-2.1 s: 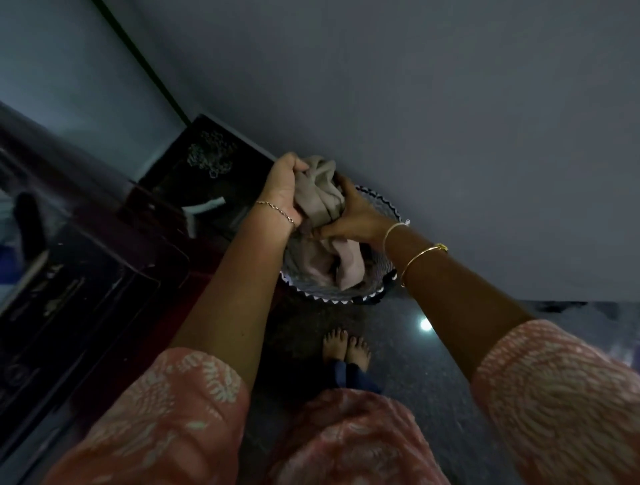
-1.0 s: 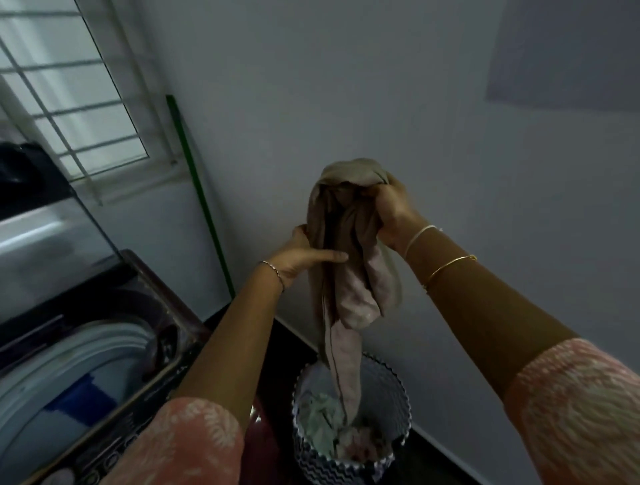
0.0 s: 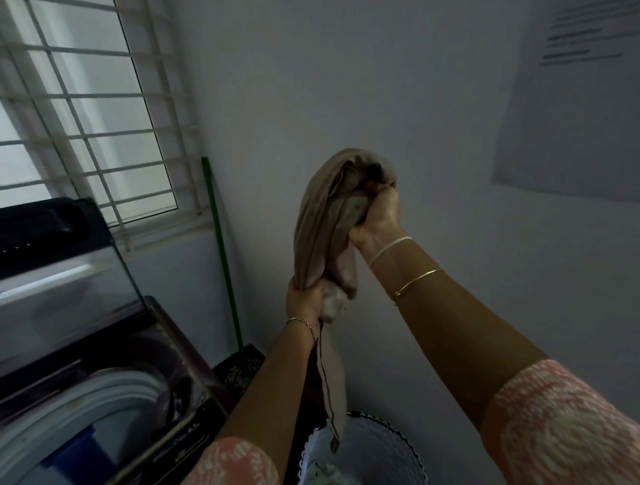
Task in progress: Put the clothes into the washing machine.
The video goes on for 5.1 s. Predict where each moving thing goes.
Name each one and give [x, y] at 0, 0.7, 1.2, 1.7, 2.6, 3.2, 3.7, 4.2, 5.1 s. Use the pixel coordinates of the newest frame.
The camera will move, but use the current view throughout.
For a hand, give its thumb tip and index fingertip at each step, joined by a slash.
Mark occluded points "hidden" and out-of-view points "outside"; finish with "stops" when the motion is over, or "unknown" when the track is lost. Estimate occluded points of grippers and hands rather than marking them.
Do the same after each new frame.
beige garment: [330, 235] [328, 253] [313, 249] [328, 248] [309, 241] [289, 261] [241, 262] [171, 310] [26, 433]
left hand: [327, 278]/[313, 277] [283, 239]/[292, 247] [294, 214]/[303, 214] [327, 207]/[325, 210] [274, 263]/[307, 264] [255, 258]/[276, 255] [207, 262]/[220, 256] [119, 319]/[147, 307] outside/[27, 414]
right hand: [360, 186]/[344, 178] [381, 240]/[411, 240] [305, 270]/[344, 208] [335, 224]/[344, 222] [334, 213]/[314, 227] [297, 225]/[301, 248] [321, 252]/[322, 275] [242, 272]/[194, 298] [60, 402]/[38, 417]

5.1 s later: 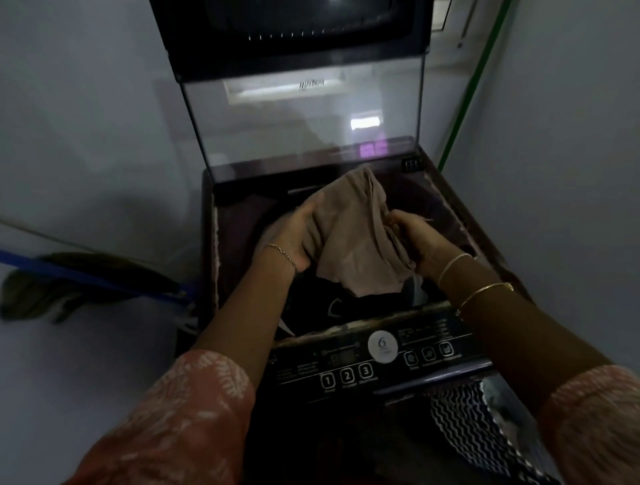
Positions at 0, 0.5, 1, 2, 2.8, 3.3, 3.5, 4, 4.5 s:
beige garment: [352, 232] [356, 265] hidden hidden hidden hidden hidden hidden hidden
pink striped floral garment: hidden hidden hidden [531, 446] [531, 446] [531, 446] [530, 452] [627, 426] outside
left hand: [324, 196]/[341, 214] [340, 243]/[340, 259] [389, 224]/[394, 229] outside [554, 419]/[555, 425] [507, 446]/[512, 424] [505, 433]/[500, 422] [587, 382]/[572, 389] outside
right hand: [382, 219]/[379, 227] [381, 256]/[372, 244] [429, 238]/[417, 227] outside [614, 452]/[608, 443] [587, 446]/[577, 435] [577, 443]/[569, 432] [596, 430]/[614, 409] outside

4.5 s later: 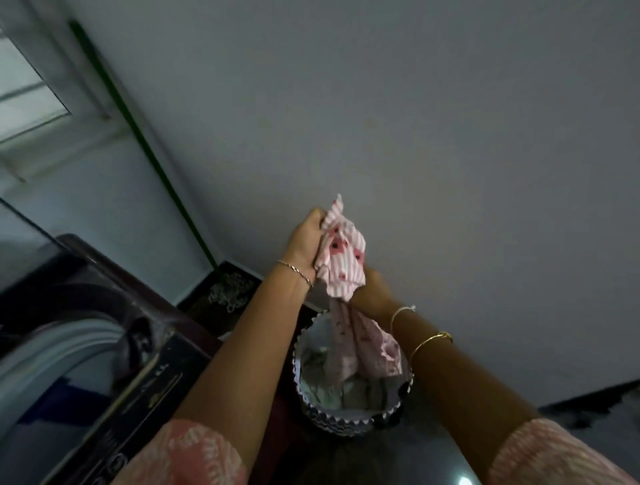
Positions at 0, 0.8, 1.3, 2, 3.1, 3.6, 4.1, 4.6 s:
pink striped floral garment: [345, 290] [256, 160] [244, 160] [237, 113] [21, 158] outside outside outside
left hand: [327, 217]/[331, 226] outside [185, 155]/[206, 171] [308, 172]/[230, 140] outside/[62, 136] outside outside outside
right hand: [332, 292]/[341, 278] [332, 212]/[329, 219] [309, 64]/[288, 73] outside [127, 237]/[119, 142] outside outside outside

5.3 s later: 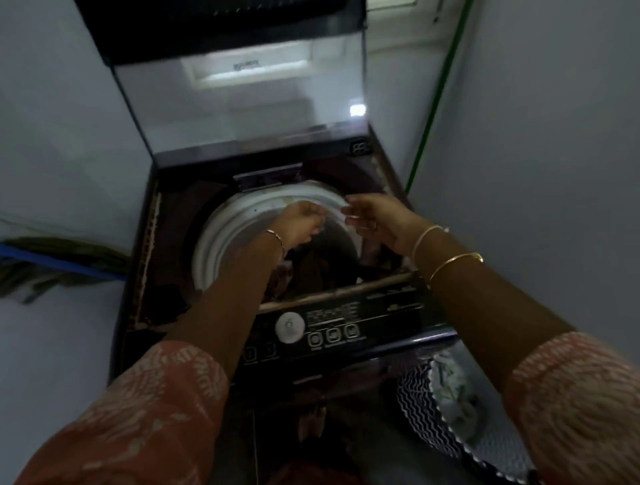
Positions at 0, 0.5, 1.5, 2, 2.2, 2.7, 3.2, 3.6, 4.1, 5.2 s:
large white floral cloth: [455, 395] [455, 395] [455, 395] [468, 392] [473, 390] [486, 387] [555, 417] outside outside outside
left hand: [321, 218]/[326, 216] [575, 267]/[578, 260] [480, 385]/[485, 389] unknown
right hand: [349, 200]/[342, 202] [614, 267]/[595, 259] [523, 421]/[515, 417] [477, 384]/[472, 385] [476, 386]/[473, 386] [509, 392]/[512, 376] [539, 384]/[571, 355] [631, 328]/outside outside outside

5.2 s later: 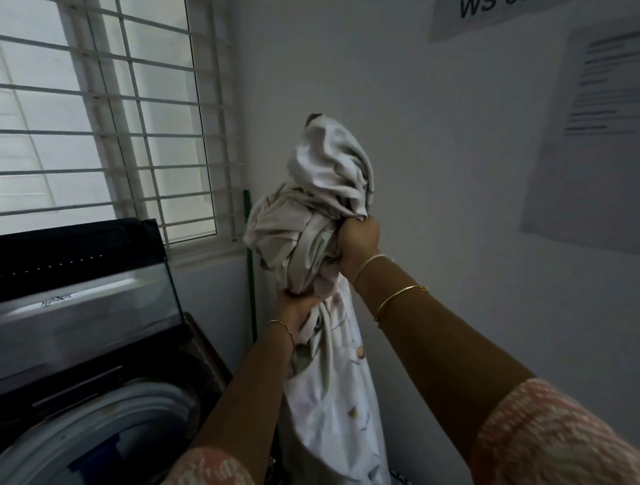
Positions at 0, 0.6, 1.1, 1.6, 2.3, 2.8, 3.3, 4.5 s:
large white floral cloth: [320, 275] [315, 283] [303, 295] [303, 299] [297, 284] [309, 283] [328, 279] [306, 289]
left hand: [326, 295]/[305, 284] [270, 241]/[266, 241] unknown
right hand: [345, 216]/[337, 213] [344, 260]/[402, 248] [307, 298]/[319, 230] [295, 272]/[326, 218] [297, 242]/[317, 220] [318, 231]/[330, 220] [342, 251]/[341, 258] [366, 273]/[355, 280]

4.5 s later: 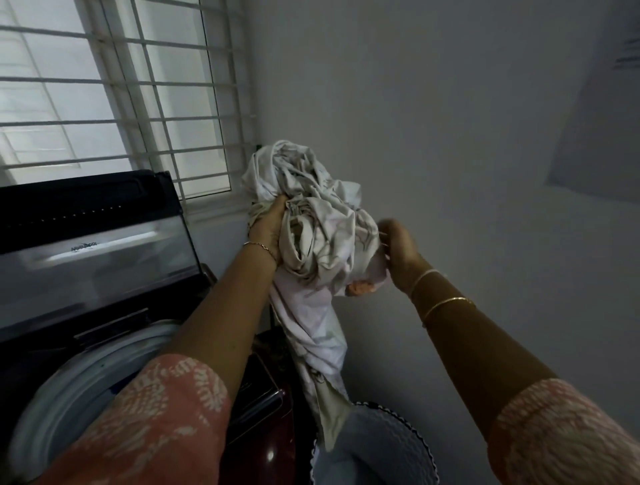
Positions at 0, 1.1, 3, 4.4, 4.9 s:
large white floral cloth: [315, 240] [261, 226] [252, 230] [116, 290] [103, 331]
left hand: [291, 187]/[295, 202] [221, 169]/[242, 190] [227, 211]/[237, 216] [48, 315]/[81, 313] unknown
right hand: [375, 225]/[364, 231] [353, 247]/[316, 251] [266, 233]/[272, 225] [171, 260]/[143, 284] [143, 290]/[126, 307]

